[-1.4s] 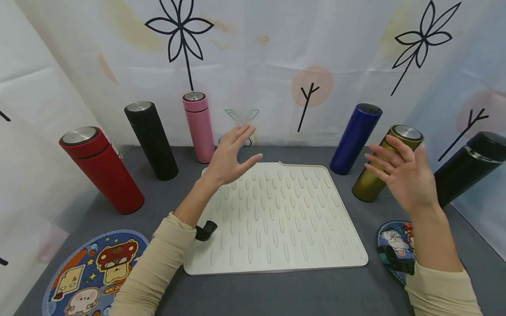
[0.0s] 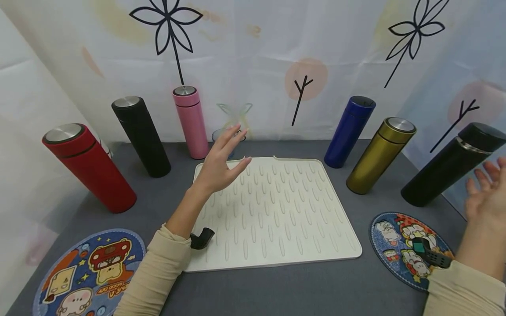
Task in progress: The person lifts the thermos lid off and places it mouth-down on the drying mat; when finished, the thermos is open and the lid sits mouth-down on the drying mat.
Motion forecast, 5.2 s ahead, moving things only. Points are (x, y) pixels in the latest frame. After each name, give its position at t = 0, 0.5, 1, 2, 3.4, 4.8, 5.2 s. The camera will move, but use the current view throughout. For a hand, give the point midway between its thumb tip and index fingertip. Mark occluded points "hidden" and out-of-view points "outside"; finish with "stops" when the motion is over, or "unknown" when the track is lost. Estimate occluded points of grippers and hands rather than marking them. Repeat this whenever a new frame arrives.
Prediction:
dark green thermos body: (442, 173) (442, 173) (441, 173) (440, 159) (380, 168) (295, 189) (290, 189)
dark green thermos lid: (482, 137) (482, 137) (480, 137) (482, 116) (409, 120) (260, 167) (252, 170)
left hand: (246, 145) (245, 146) (246, 146) (247, 146) (248, 147) (271, 165) (271, 169)

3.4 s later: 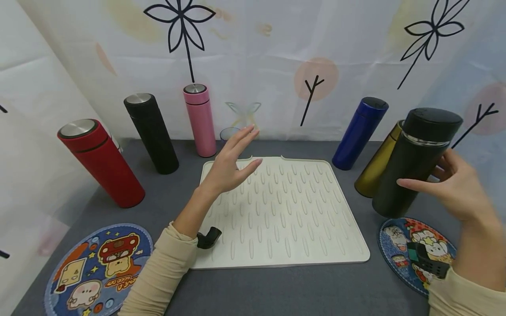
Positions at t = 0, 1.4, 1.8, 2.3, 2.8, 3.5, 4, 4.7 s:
dark green thermos body: (408, 174) (307, 190) (301, 190) stops
dark green thermos lid: (432, 124) (273, 168) (265, 171) (264, 172) (265, 174) (267, 179) (268, 174) (265, 177)
left hand: (257, 147) (281, 166) (281, 169) (278, 171) (277, 176) (276, 184) (278, 176) (272, 182)
right hand: (410, 159) (302, 185) (297, 186) (296, 187) (297, 190) (301, 193) stops

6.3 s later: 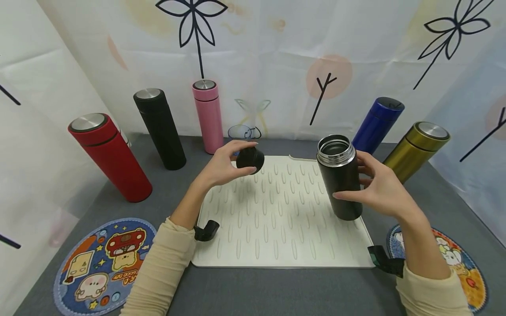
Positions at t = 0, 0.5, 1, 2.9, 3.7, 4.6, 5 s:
dark green thermos body: (341, 179) (362, 163) (399, 153) (471, 176) (469, 180) (474, 178) (474, 178)
dark green thermos lid: (250, 160) (241, 163) (234, 167) stops
left hand: (254, 157) (245, 162) (237, 165) stops
right hand: (340, 174) (363, 160) (399, 149) (497, 174) (484, 178) outside outside

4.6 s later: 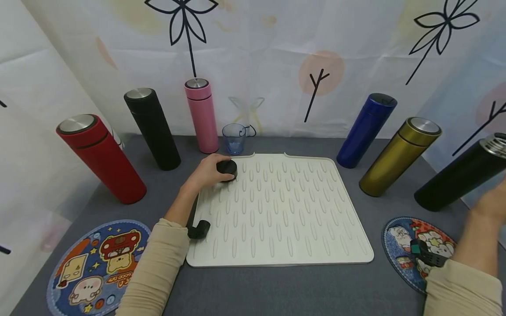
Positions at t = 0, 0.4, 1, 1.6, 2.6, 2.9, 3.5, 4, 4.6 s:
gold thermos body: (393, 163) (393, 163) (393, 163) (393, 163) (383, 162) (375, 164) (346, 163) (317, 174) (313, 177)
gold thermos lid with steel top: (421, 130) (421, 130) (421, 130) (419, 130) (393, 129) (372, 130) (326, 145) (291, 165) (279, 175)
left hand: (230, 167) (230, 167) (231, 167) (230, 167) (230, 165) (236, 161) (260, 161) (285, 169) (285, 177)
right hand: outside outside (432, 147) (403, 152) (385, 150) (371, 151) (339, 163) (314, 177) (305, 179)

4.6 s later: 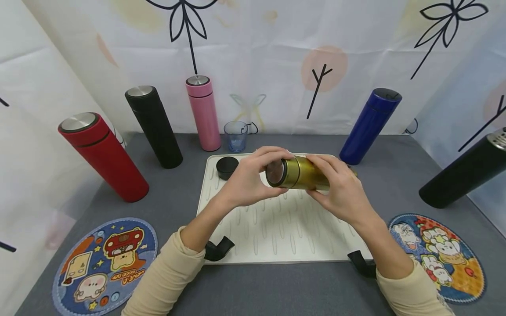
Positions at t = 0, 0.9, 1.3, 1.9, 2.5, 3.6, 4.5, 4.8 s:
left hand: (288, 175) (282, 175) (285, 174) (286, 174) (285, 175) (284, 171) (281, 169) (277, 174)
right hand: (308, 176) (315, 178) (316, 176) (316, 175) (317, 178) stops

